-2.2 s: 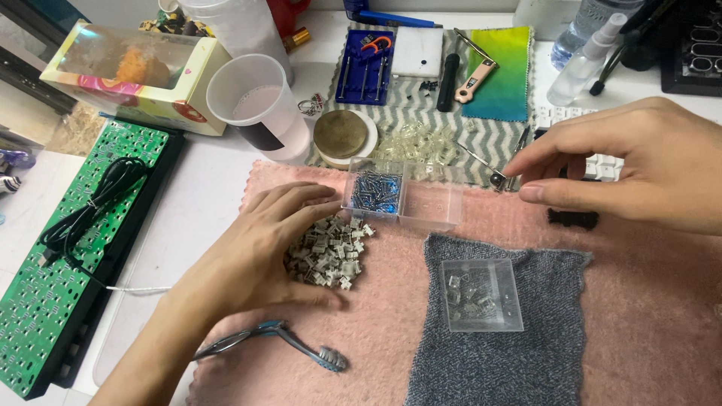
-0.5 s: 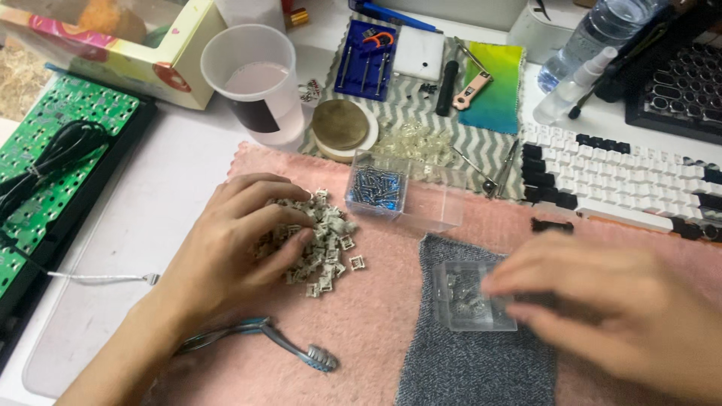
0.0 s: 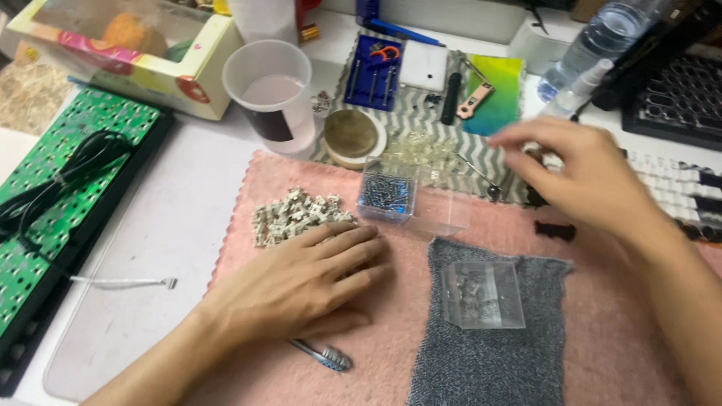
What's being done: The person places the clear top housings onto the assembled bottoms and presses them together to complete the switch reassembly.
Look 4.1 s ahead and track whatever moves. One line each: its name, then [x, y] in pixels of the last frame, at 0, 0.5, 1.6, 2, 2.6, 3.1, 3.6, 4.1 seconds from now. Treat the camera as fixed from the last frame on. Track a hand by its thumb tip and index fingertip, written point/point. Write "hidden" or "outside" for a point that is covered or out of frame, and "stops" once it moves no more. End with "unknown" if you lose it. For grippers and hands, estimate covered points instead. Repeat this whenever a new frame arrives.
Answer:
small clear square plastic box: [484, 294] [484, 294] [484, 294] [484, 294] [484, 294] [491, 295] [502, 319] [497, 315]
pile of white switch bottom housings: [302, 223] [298, 218] [319, 243] [322, 241] [311, 232] stops
bunch of clear switch top housings: [426, 155] [426, 155] [453, 138] [492, 128] [480, 292] [488, 291] [500, 310] [495, 307]
left hand: [374, 323]/[379, 271] [358, 256]/[342, 264] [348, 295]/[347, 217] [351, 293]/[353, 216] [468, 367]/[438, 281] [488, 334]/[474, 250] [495, 357]/[487, 269] [488, 350]/[485, 267]
right hand: [507, 157]/[487, 141] [439, 193]/[424, 150] [439, 163]/[429, 150] [476, 152]/[471, 142] [500, 321]/[468, 301] [550, 299]/[496, 283] [553, 206]/[527, 187] [441, 185]/[397, 141]

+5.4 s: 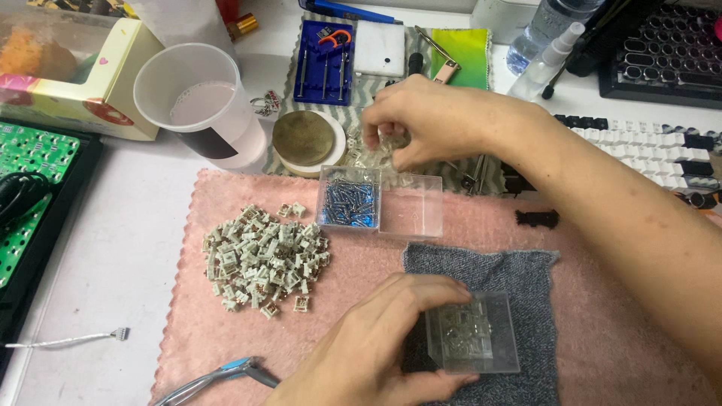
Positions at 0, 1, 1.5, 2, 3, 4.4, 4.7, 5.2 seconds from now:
small clear square plastic box: [473, 333] [469, 325] [475, 329] [499, 326] [504, 333] [508, 337] [523, 335] [534, 323]
bunch of clear switch top housings: [465, 332] [466, 331] [471, 333] [491, 327] [499, 333] [499, 331] [516, 336] [531, 323]
left hand: [470, 382]/[463, 297] [478, 376]/[448, 261] [474, 379]/[449, 267] outside/[437, 250] [458, 379]/[441, 252] [462, 381]/[455, 262] stops
right hand: [398, 165]/[379, 154] [484, 348]/[468, 344] [532, 342]/[499, 333] [507, 379]/[493, 281] [503, 372]/[500, 303] [517, 388]/[517, 300] [528, 392]/[517, 293] [534, 368]/[528, 283]

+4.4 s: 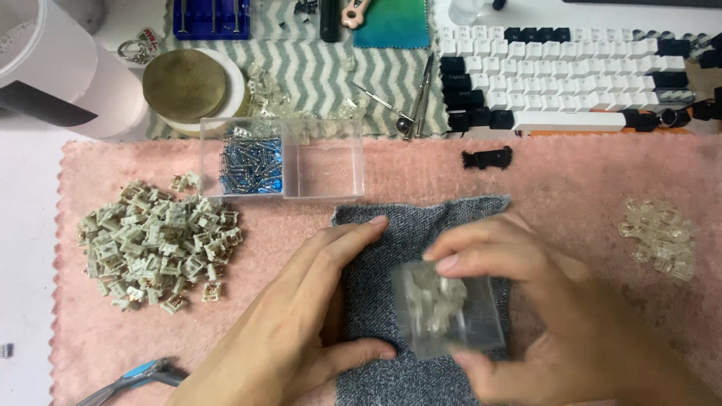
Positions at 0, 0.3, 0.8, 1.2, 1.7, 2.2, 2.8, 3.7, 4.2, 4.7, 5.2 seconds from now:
small clear square plastic box: [447, 307] [467, 300] [478, 287] [465, 307] [465, 295] [455, 290] [458, 293] [471, 298] [461, 309] [457, 320] [460, 334]
bunch of clear switch top housings: [435, 301] [458, 302] [472, 288] [453, 305] [465, 295] [449, 292] [453, 286] [465, 286] [455, 296] [450, 312] [451, 323]
left hand: [396, 362]/[379, 226] [398, 362]/[381, 223] [397, 360]/[380, 223] [399, 359]/[388, 231] [398, 342]/[388, 238] [399, 340]/[389, 234] [401, 344]/[396, 255] [399, 335]/[402, 264] [399, 333]/[400, 263] [399, 336]/[396, 255] [399, 337]/[396, 254]
right hand: [459, 360]/[449, 266] [474, 360]/[456, 255] [479, 335]/[466, 243] [462, 350]/[441, 265] [459, 327]/[449, 254] [459, 338]/[443, 260] [474, 346]/[447, 249] [463, 339]/[453, 244] [457, 354]/[442, 260] [447, 369]/[435, 275] [442, 373]/[431, 285]

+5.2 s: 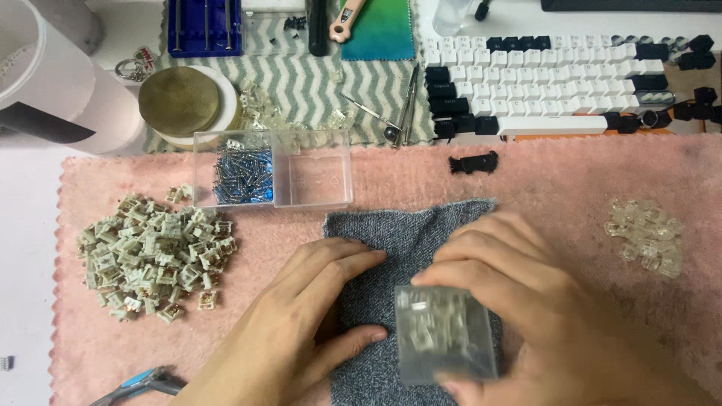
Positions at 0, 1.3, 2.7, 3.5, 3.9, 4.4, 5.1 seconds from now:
small clear square plastic box: [447, 334] [461, 289] [450, 301] [444, 311] [455, 296] [463, 292] [451, 288]
bunch of clear switch top housings: [438, 323] [456, 292] [443, 299] [434, 299] [447, 293] [448, 285] [442, 284]
right hand: [431, 373]/[418, 286] [454, 332]/[440, 242] [444, 336]/[430, 252] [439, 352]/[421, 266] [451, 336]/[435, 246] [465, 351]/[452, 239] [456, 332]/[436, 243]

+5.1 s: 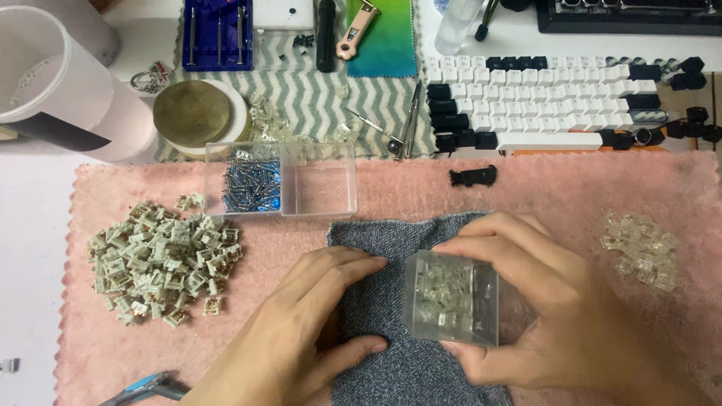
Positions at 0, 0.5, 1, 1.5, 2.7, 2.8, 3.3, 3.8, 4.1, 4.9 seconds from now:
small clear square plastic box: [452, 298] [452, 314] [455, 304] [437, 315] [426, 320] stops
bunch of clear switch top housings: [443, 293] [443, 315] [453, 301] [431, 305] [419, 316] [420, 316] [413, 317] [416, 327] [425, 327] [417, 312]
left hand: [386, 346]/[385, 265] [387, 346]/[383, 265] [386, 346]/[385, 265] [390, 345]/[386, 265] [389, 348]/[385, 265] [392, 356]/[388, 266] [408, 381]/[396, 280] [403, 377]/[396, 284] [407, 375]/[399, 282] [404, 371]/[398, 284]
right hand: [457, 341]/[437, 253] [466, 367]/[431, 272] [455, 350]/[437, 258] [445, 367]/[417, 277] [426, 382]/[408, 276] [441, 390]/[429, 281] outside/[419, 310] outside/[394, 304] outside/[409, 311] outside/[413, 343]

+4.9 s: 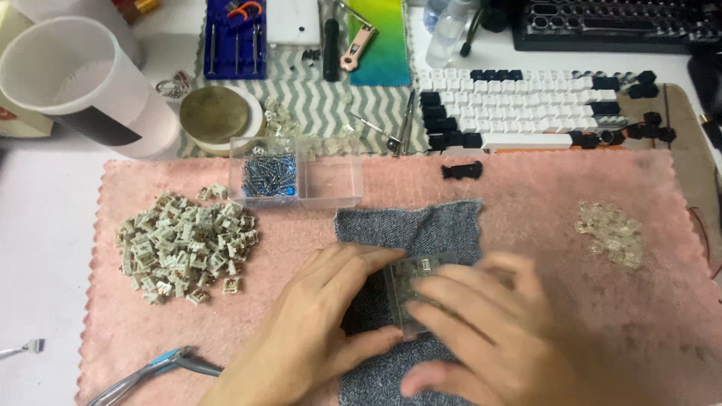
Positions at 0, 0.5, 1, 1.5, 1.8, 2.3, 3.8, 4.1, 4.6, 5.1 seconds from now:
small clear square plastic box: [426, 293] [422, 288] [422, 294] [427, 294] [421, 293] [446, 304] [586, 275] [586, 278] [579, 272] [573, 278]
bunch of clear switch top housings: [417, 284] [420, 299] [422, 314] [425, 332] [432, 335] [480, 352] [706, 242] stops
left hand: [408, 333]/[401, 258] [408, 337]/[396, 257] [401, 331]/[401, 259] [401, 337]/[408, 262] [404, 334]/[407, 263] [427, 344]/[427, 269] [578, 319]/[559, 246] [576, 317]/[561, 248] [566, 314]/[554, 248] [559, 316]/[550, 248]
right hand: [396, 390]/[415, 308] [375, 334]/[408, 300] [375, 327]/[409, 312] [373, 330]/[420, 321] [389, 315]/[427, 323] [419, 338]/[458, 332] [688, 216]/[665, 221] outside/[688, 250] [560, 323]/[561, 292] [554, 309]/[596, 315]

